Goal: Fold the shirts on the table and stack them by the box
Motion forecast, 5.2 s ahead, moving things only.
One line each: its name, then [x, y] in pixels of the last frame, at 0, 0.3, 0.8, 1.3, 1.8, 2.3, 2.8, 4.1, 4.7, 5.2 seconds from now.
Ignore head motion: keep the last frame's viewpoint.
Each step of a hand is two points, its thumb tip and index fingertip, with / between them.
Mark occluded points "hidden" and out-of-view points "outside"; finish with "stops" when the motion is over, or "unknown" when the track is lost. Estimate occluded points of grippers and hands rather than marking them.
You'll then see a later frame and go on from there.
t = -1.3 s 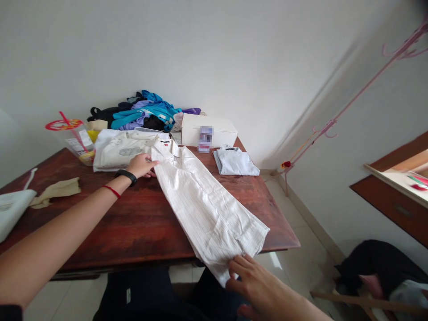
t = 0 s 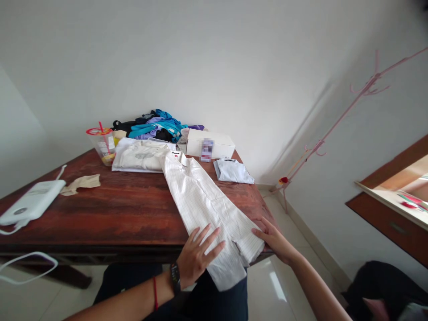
white pinstriped collared shirt: [209, 212] [210, 214] [213, 229] [207, 235] [203, 218] [202, 220] [201, 228] stops
left hand: [209, 251]/[225, 243] [215, 265]/[228, 258] [218, 278]/[230, 273] [174, 273]/[183, 260] [183, 195]/[181, 197] [183, 197]/[183, 201] [182, 231]/[187, 237] [180, 234]/[181, 229] [179, 240]/[169, 250] [164, 265]/[183, 263]
right hand: [252, 227]/[250, 222] [255, 229]/[253, 225] [273, 236]/[268, 237] [273, 256]/[276, 258] [221, 188]/[221, 193] [220, 190]/[219, 198] [230, 212]/[225, 219] [232, 219]/[236, 230] [233, 223]/[236, 230] [233, 224]/[240, 227]

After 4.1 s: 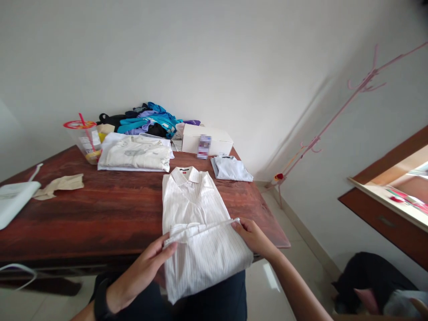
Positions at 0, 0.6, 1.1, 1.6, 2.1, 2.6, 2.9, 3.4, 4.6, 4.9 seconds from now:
white pinstriped collared shirt: [201, 235] [199, 233] [199, 233] [201, 233] [200, 237] [193, 233] [187, 225] [187, 225] [187, 229] [184, 230]
left hand: [176, 242]/[177, 235] [174, 248]/[164, 259] [158, 277]/[180, 274] [167, 257]/[185, 250] [167, 262]/[184, 250] [151, 239]/[159, 235] [163, 215]/[161, 205] [163, 207]/[160, 193] [159, 200]/[152, 212] [156, 199]/[149, 212]
right hand: [232, 221]/[237, 233] [233, 226]/[236, 232] [234, 226]/[241, 229] [252, 256]/[232, 238] [242, 249]/[226, 236] [233, 223]/[227, 228] [214, 205]/[215, 215] [212, 196]/[217, 192] [219, 204]/[222, 217] [218, 200]/[216, 209]

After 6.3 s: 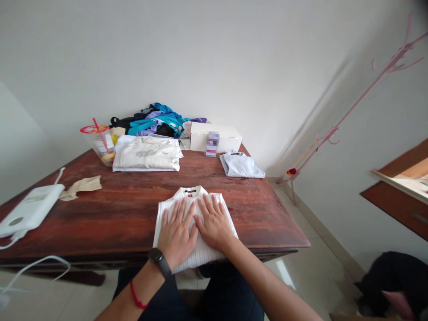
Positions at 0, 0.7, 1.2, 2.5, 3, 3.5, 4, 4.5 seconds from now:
white pinstriped collared shirt: [194, 228] [201, 198] stops
left hand: [193, 224]/[193, 204] [199, 188]/[199, 178] [199, 186]/[195, 177] [204, 188]/[206, 178] [204, 184]/[193, 175] [204, 184]/[197, 175] [202, 182]/[194, 173] [213, 183]/[216, 177]
right hand: [196, 218]/[199, 199] [204, 190]/[211, 181] [210, 189]/[216, 179] [206, 188]/[207, 178] [206, 186]/[214, 177] [205, 186]/[214, 177] [205, 186]/[217, 177] [202, 208]/[205, 194]

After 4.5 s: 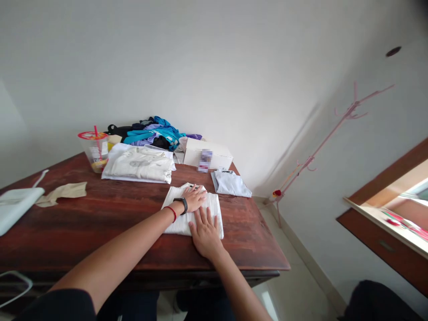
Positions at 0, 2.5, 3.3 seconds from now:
white pinstriped collared shirt: [193, 212] [203, 226] [233, 183]
left hand: [204, 198]/[207, 192] [192, 203]/[194, 206] [224, 173]/[219, 166]
right hand: [191, 222]/[195, 208] [228, 212]/[227, 209] [246, 179]/[248, 176]

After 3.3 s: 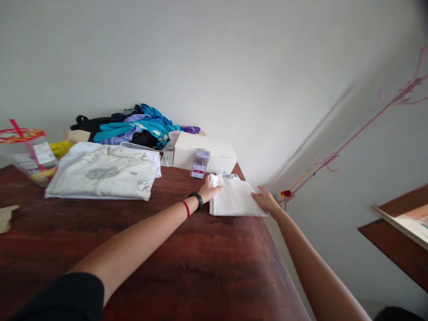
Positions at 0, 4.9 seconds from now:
left hand: [223, 185]/[217, 173] [102, 195]/[110, 175]
right hand: [254, 192]/[256, 186] [193, 217]/[189, 215]

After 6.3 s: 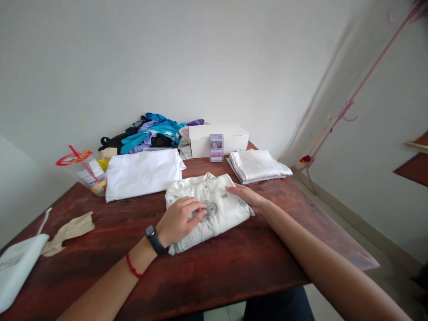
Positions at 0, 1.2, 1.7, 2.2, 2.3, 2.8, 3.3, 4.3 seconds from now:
cream Hello Kitty print shirt: [208, 210] [206, 212] [206, 212] [206, 216] [206, 219] [219, 254] [220, 254] [221, 258]
left hand: [205, 212]/[208, 210] [188, 199]/[187, 190] [188, 199]/[188, 190] [188, 197]/[190, 189] [177, 207]/[191, 197] [195, 204]/[197, 203] [199, 211]/[200, 209] [170, 220]/[164, 225]
right hand: [225, 188]/[220, 188] [231, 178]/[220, 190] [241, 171]/[240, 188] [237, 176]/[231, 179] [238, 175]/[228, 180] [233, 183]/[223, 187] [220, 201]/[215, 200] [264, 204]/[253, 197]

